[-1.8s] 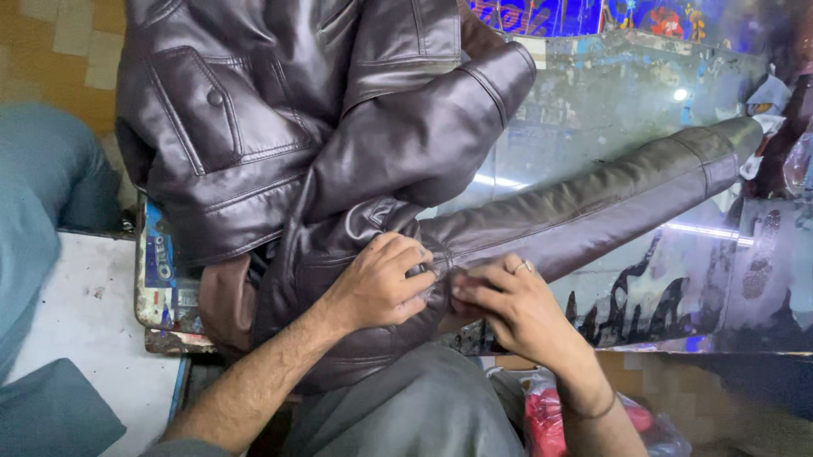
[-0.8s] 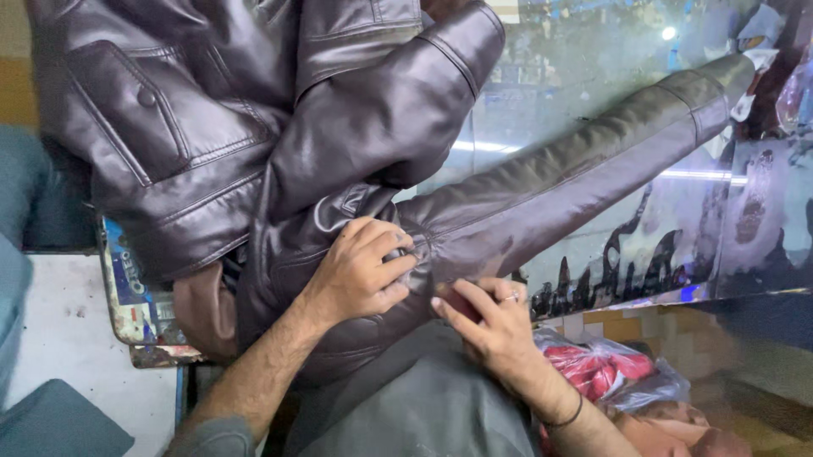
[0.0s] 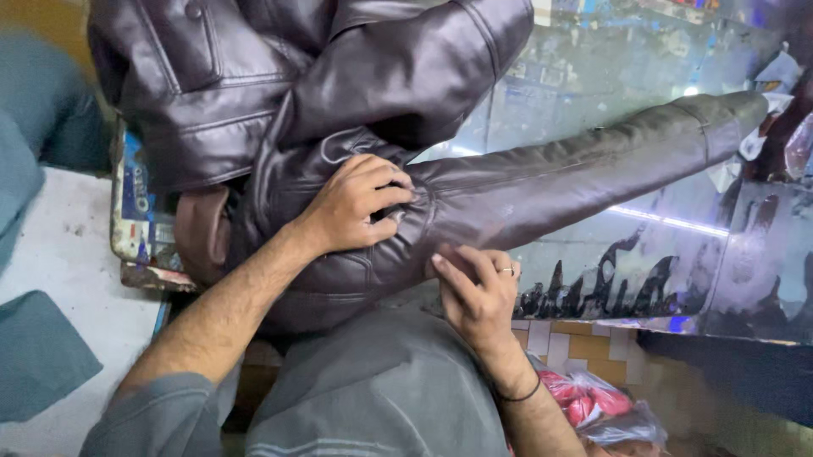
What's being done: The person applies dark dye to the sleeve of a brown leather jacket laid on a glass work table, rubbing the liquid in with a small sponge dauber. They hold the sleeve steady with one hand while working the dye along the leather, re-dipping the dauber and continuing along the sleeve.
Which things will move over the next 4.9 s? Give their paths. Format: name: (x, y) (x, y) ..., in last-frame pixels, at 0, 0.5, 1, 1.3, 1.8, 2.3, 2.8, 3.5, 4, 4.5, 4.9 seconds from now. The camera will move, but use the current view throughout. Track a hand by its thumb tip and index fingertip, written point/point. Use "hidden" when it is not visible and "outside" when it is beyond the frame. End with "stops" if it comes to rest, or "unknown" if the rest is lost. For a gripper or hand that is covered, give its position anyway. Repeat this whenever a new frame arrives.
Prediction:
small dark sponge dauber: (451, 264) (436, 262) (460, 280) (449, 255) (448, 223) (458, 283) (539, 231) (541, 182) (553, 225) (468, 198) (477, 211)
left hand: (394, 223)/(408, 201) (398, 226)/(417, 197) (400, 226)/(417, 199) (397, 231)/(411, 213) (395, 232)/(412, 209) (394, 227)/(406, 212) (391, 229)/(403, 213) (390, 229)/(404, 211) (390, 229)/(402, 211) stops
right hand: (437, 291)/(425, 271) (444, 269)/(431, 251) (458, 295)/(443, 275) (451, 270)/(442, 249) (444, 248)/(435, 223) (474, 287)/(468, 271) (502, 254)/(500, 234) (519, 210)/(513, 186) (524, 247)/(523, 226) (475, 231)/(454, 202) (463, 241)/(449, 212)

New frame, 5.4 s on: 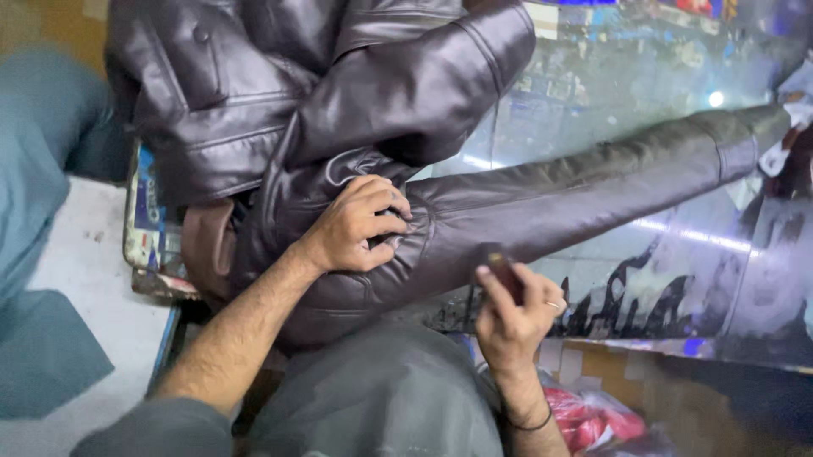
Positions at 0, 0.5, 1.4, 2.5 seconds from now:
dark brown leather jacket: (356, 127) (348, 125) (350, 122) (406, 113)
small dark sponge dauber: (502, 272) (453, 264) (600, 233) (667, 172)
left hand: (390, 246)/(400, 231) (394, 248)/(403, 232) (396, 249)/(406, 232) (406, 229)/(409, 206)
right hand: (475, 300)/(459, 278) (477, 276)/(458, 255) (593, 242)/(597, 221) (654, 188)/(656, 170)

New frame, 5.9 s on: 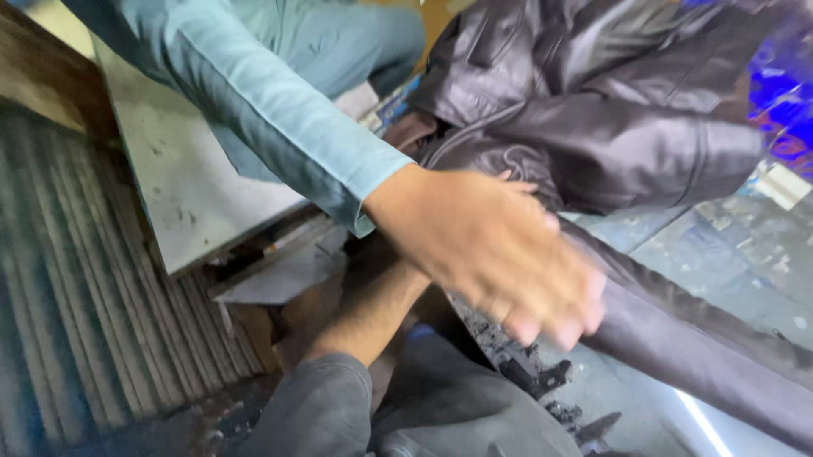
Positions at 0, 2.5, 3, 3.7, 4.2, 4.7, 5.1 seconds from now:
dark brown leather jacket: (584, 159) hidden hidden (549, 186) (530, 164) (575, 140) (570, 139)
small dark sponge dauber: hidden outside outside outside outside outside (585, 400)

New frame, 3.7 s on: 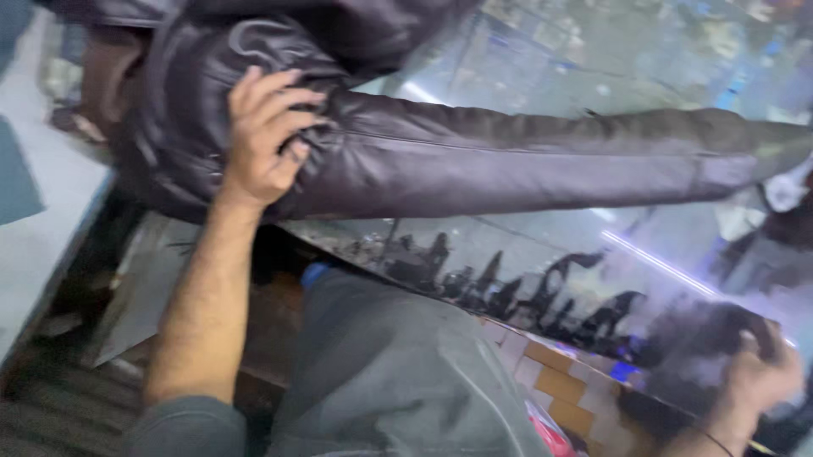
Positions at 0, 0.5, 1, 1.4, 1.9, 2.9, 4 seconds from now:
dark brown leather jacket: (318, 57) (283, 37) outside outside (320, 30) (279, 24) (298, 42)
small dark sponge dauber: (750, 333) (571, 278) (552, 281) (470, 255) (478, 270) (468, 310) (370, 197)
left hand: (308, 145)/(314, 122) (311, 210)/(320, 183) (301, 33)/(330, 25) (282, 95)/(308, 79) (179, 212)/(240, 159) (190, 197)/(243, 122) (254, 267)/(242, 185)
right hand: (744, 331)/(763, 316) (593, 294)/(592, 270) (567, 302)/(575, 272) (478, 274)/(502, 261) (493, 298)/(505, 267) (481, 334)/(492, 299) (391, 224)/(379, 187)

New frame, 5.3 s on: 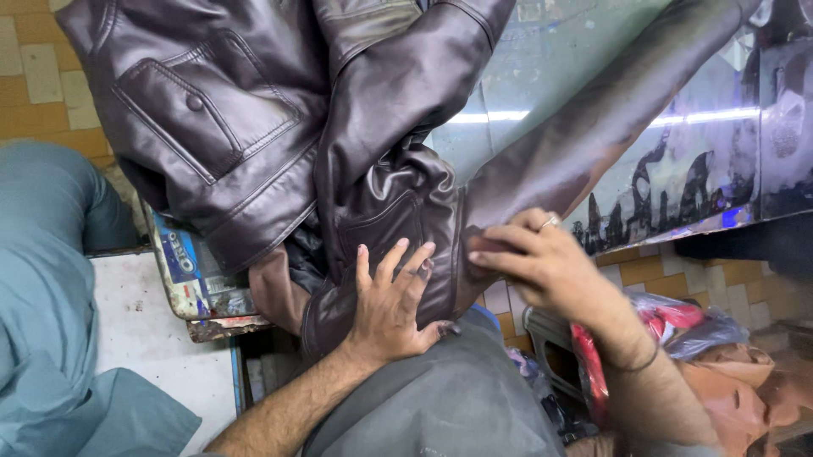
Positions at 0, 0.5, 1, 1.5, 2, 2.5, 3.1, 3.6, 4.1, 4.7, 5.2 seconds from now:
small dark sponge dauber: (489, 246) (519, 227) (481, 236) (487, 259) (462, 253) (457, 278) (471, 230) (475, 208) (507, 273) (507, 184) (460, 282)
left hand: (454, 325)/(428, 263) (454, 324)/(427, 262) (450, 322)/(424, 256) (430, 309)/(424, 242) (419, 303)/(412, 231) (420, 305)/(412, 230) (443, 332)/(422, 254) (444, 330)/(429, 255) (443, 329)/(430, 254) (449, 335)/(437, 267) (429, 330)/(416, 254)
right hand: (520, 256)/(484, 238) (524, 254)/(498, 236) (492, 266)/(465, 246) (482, 278)/(466, 269) (464, 272)/(448, 258) (462, 294)/(441, 277) (471, 255)/(456, 232) (481, 235)/(461, 218) (499, 302)/(485, 284) (524, 215)/(493, 194) (490, 280)/(465, 272)

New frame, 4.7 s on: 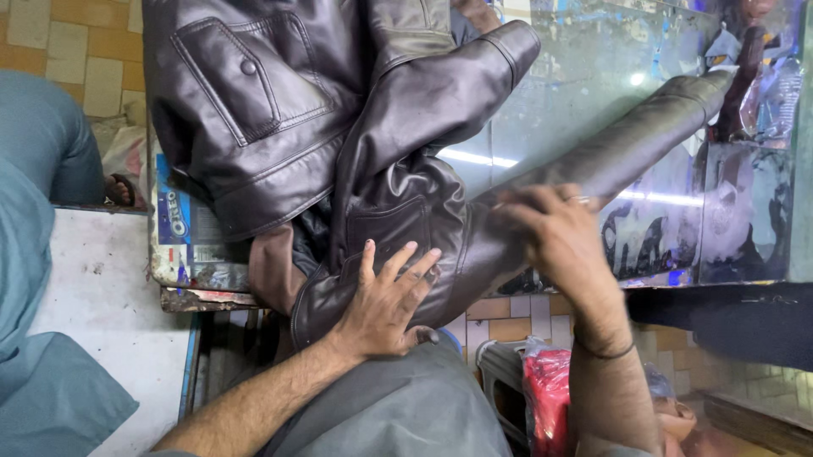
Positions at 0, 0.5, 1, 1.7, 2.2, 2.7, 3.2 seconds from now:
dark brown leather jacket: (387, 146) (395, 148) (413, 149) (434, 144) (446, 135) (444, 135) (437, 130)
small dark sponge dauber: (511, 206) (461, 283) (543, 256) (533, 248) (621, 191) (613, 177) (589, 206)
left hand: (437, 338)/(434, 272) (421, 327)/(422, 253) (417, 331)/(421, 261) (408, 329)/(418, 267) (401, 327)/(411, 266) stops
right hand: (521, 236)/(498, 212) (487, 287)/(469, 274) (513, 275)/(504, 263) (536, 254)/(532, 249) (599, 203)/(592, 200) (602, 197)/(594, 182) (579, 227)/(578, 215)

